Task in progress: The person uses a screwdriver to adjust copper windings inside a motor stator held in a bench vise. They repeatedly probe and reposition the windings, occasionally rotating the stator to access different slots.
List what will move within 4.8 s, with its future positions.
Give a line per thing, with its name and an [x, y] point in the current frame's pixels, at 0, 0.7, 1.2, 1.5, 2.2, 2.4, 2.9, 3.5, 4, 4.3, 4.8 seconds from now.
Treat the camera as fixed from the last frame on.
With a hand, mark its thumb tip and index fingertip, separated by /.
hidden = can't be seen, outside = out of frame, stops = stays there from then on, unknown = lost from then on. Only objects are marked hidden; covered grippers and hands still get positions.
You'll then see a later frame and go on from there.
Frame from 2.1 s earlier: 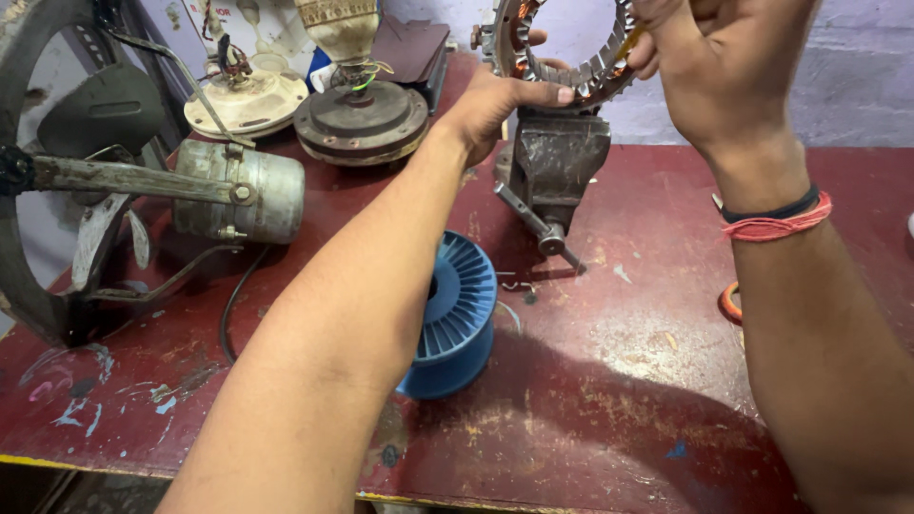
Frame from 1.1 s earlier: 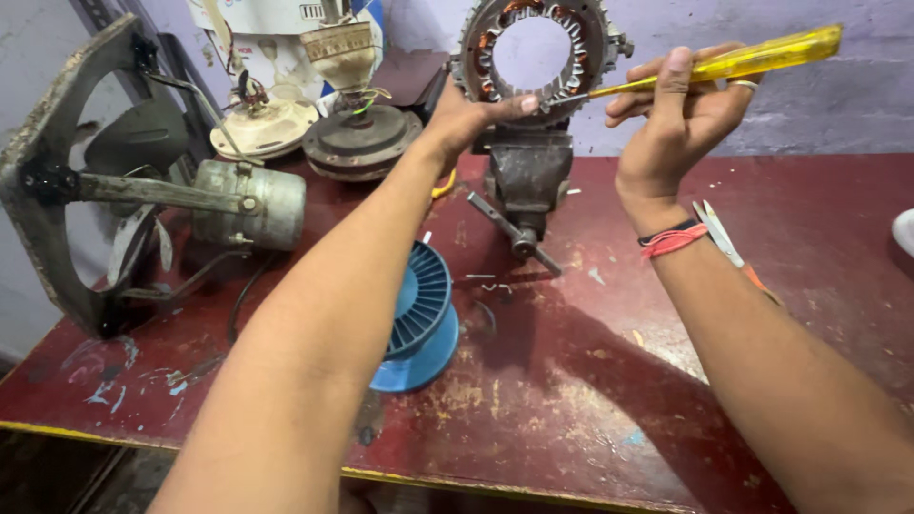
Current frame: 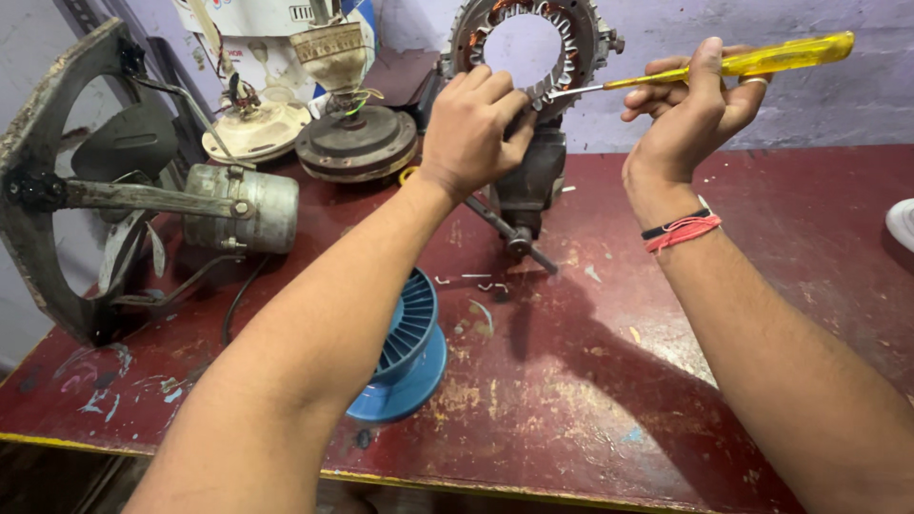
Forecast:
yellow-handled screwdriver: [700, 70] [630, 35] [579, 39] [582, 31] [575, 37] [575, 38] [583, 38] [571, 40] [564, 45] stops
left hand: [531, 120]/[521, 110] [533, 120]/[528, 117] [534, 119]/[530, 116] [534, 118]/[528, 117] [535, 107]/[515, 112] [536, 103]/[513, 118] [538, 111]/[519, 110] [526, 119]/[523, 97] [537, 119]/[525, 96] [533, 121]/[529, 83] [532, 123]/[529, 92]
right hand: [722, 42]/[723, 51] [640, 23]/outside [575, 6]/[582, 30] outside/[585, 29] [590, 3]/[580, 29] [588, 1]/[578, 38] outside/[589, 44] [574, 6]/[572, 43] [536, 26]/[547, 39] [545, 17]/[557, 44] [536, 17]/[545, 36]

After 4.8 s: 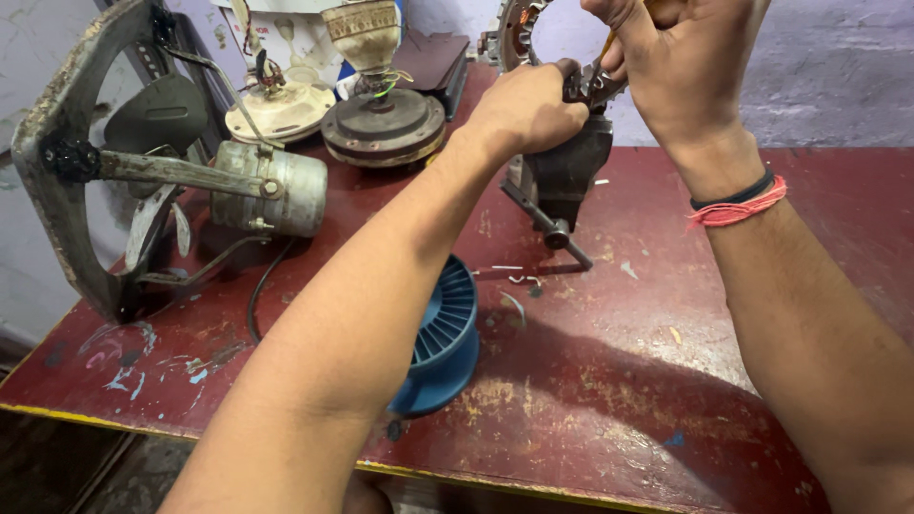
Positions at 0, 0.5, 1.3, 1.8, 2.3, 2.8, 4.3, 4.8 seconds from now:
yellow-handled screwdriver: [620, 23] [676, 15] [687, 90] [763, 61] [799, 55] [657, 249] [651, 243] [651, 243]
left hand: [573, 111]/[569, 78] [572, 113]/[571, 77] [568, 109]/[567, 85] [581, 108]/[585, 69] [574, 97]/[580, 90] [582, 110]/[578, 87] [578, 99]/[587, 65] [565, 96]/[580, 75]
right hand: outside/[604, 14] outside [669, 81]/[705, 72] [754, 43]/[778, 38] [843, 9]/[856, 6] [627, 239]/[652, 247] outside/[608, 13] outside/[607, 33]

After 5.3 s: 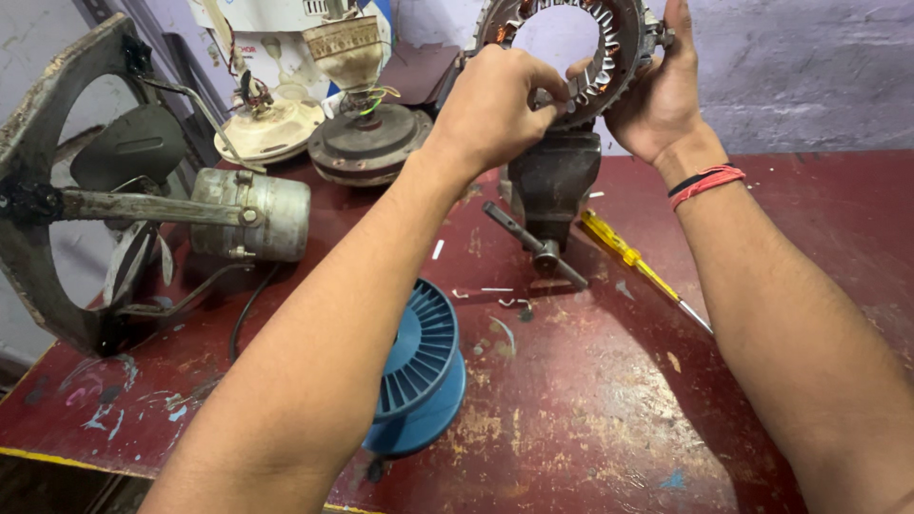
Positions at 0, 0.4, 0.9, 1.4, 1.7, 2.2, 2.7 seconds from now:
left hand: [558, 108]/[563, 93] [557, 114]/[566, 100] [554, 111]/[561, 94] [538, 118]/[559, 102] [544, 112]/[556, 101] [556, 120]/[565, 102] [539, 116]/[549, 91]
right hand: outside/[593, 26] outside/[590, 28] [704, 5]/[583, 17] [593, 90]/[576, 62] [578, 124]/[569, 72] [582, 109]/[573, 76] [578, 114]/[569, 83]

